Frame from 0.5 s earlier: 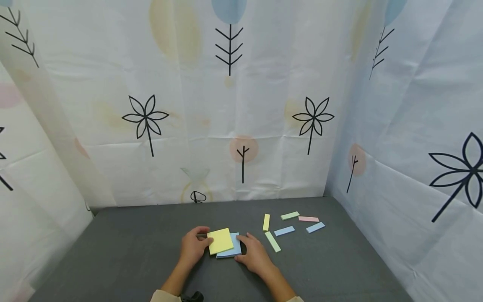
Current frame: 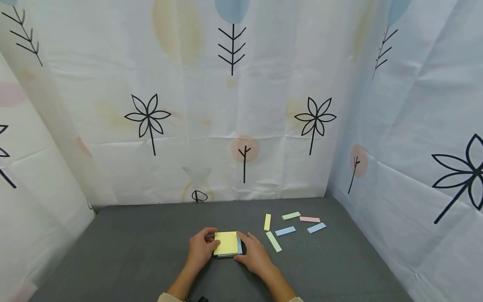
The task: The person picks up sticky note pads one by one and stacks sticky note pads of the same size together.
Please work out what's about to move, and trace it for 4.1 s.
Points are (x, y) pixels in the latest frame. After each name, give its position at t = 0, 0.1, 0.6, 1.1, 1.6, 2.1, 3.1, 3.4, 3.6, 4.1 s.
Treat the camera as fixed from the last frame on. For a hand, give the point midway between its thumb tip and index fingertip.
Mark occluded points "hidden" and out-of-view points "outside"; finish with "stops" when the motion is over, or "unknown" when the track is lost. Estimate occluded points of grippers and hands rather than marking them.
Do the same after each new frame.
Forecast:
left hand: (216, 238) (217, 238) (219, 241) (220, 244) stops
right hand: (234, 248) (234, 248) (234, 250) (234, 250) (235, 250) (248, 240) (265, 225) (265, 226) stops

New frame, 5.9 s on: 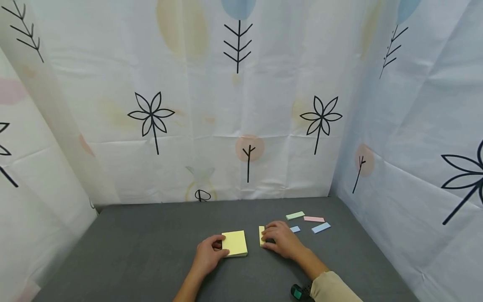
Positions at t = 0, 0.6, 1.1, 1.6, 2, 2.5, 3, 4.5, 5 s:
narrow yellow sticky note pad: (262, 236) (263, 236) (262, 235) (261, 236) (262, 235) (262, 235) (264, 240) (272, 240) (272, 240)
left hand: (226, 247) (226, 246) (225, 246) (226, 237) (252, 239) (268, 247) (270, 251) (273, 249) (273, 249)
right hand: (261, 245) (261, 244) (262, 242) (262, 240) (262, 234) (261, 234) (263, 235) (271, 232) (276, 236)

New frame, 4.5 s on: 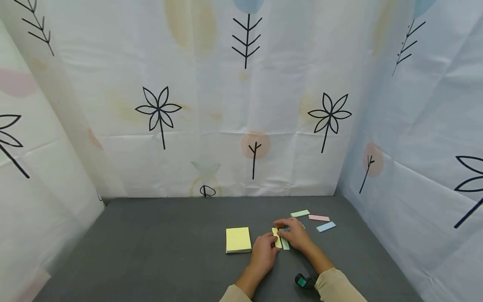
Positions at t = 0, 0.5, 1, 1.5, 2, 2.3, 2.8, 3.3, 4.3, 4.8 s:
narrow green sticky note pad: (285, 240) (285, 240) (284, 239) (287, 232) (291, 230) (291, 230) (291, 230) (291, 229) (288, 228) (280, 228)
right hand: (276, 230) (280, 233) (282, 244) (284, 236) (288, 234) (289, 237) (289, 234) (290, 226) (287, 221) (281, 222)

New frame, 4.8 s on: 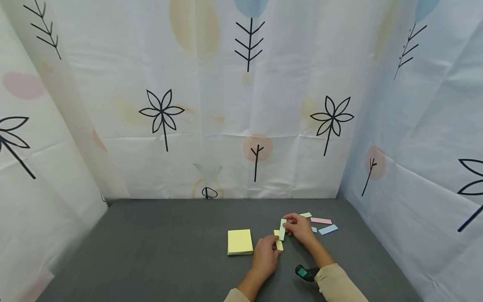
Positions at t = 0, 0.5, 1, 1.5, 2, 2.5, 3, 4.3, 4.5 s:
narrow green sticky note pad: (282, 230) (279, 232) (278, 237) stops
narrow green sticky note pad: (303, 216) (303, 216) (303, 216) (303, 216) (303, 216) (303, 216) (301, 216) (294, 221) (294, 221)
right hand: (283, 224) (278, 226) (276, 230) (276, 232) (276, 232) (283, 222) (294, 219) (289, 227) (290, 226)

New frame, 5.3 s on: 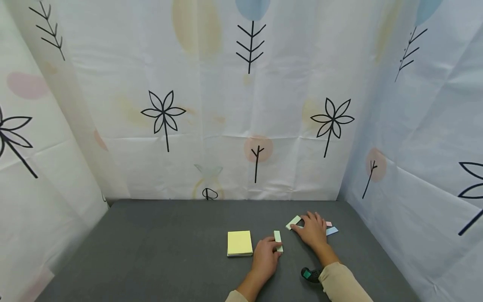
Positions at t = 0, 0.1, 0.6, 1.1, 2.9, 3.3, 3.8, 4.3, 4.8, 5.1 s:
narrow green sticky note pad: (294, 222) (294, 222) (290, 221) (286, 220) (277, 235) (278, 237) stops
right hand: (297, 222) (297, 222) (293, 219) (289, 216) (278, 229) (278, 232) (278, 232) (278, 233) (280, 231) (287, 230)

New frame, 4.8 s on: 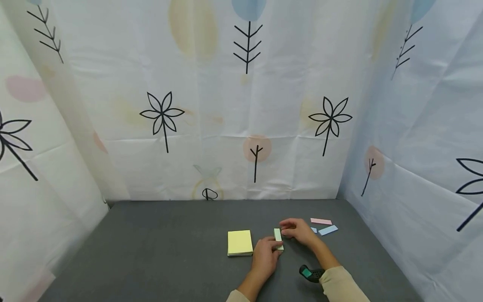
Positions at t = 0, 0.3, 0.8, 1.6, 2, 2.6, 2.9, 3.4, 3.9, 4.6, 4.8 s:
narrow blue sticky note pad: (309, 229) (307, 229) (304, 228) (304, 226) (304, 224) (304, 223) (303, 223) (304, 223) (304, 223) (300, 222) (298, 220)
right hand: (280, 230) (287, 229) (296, 231) (303, 230) (299, 230) (300, 229) (300, 227) (304, 225) (309, 224) (305, 222) (303, 218)

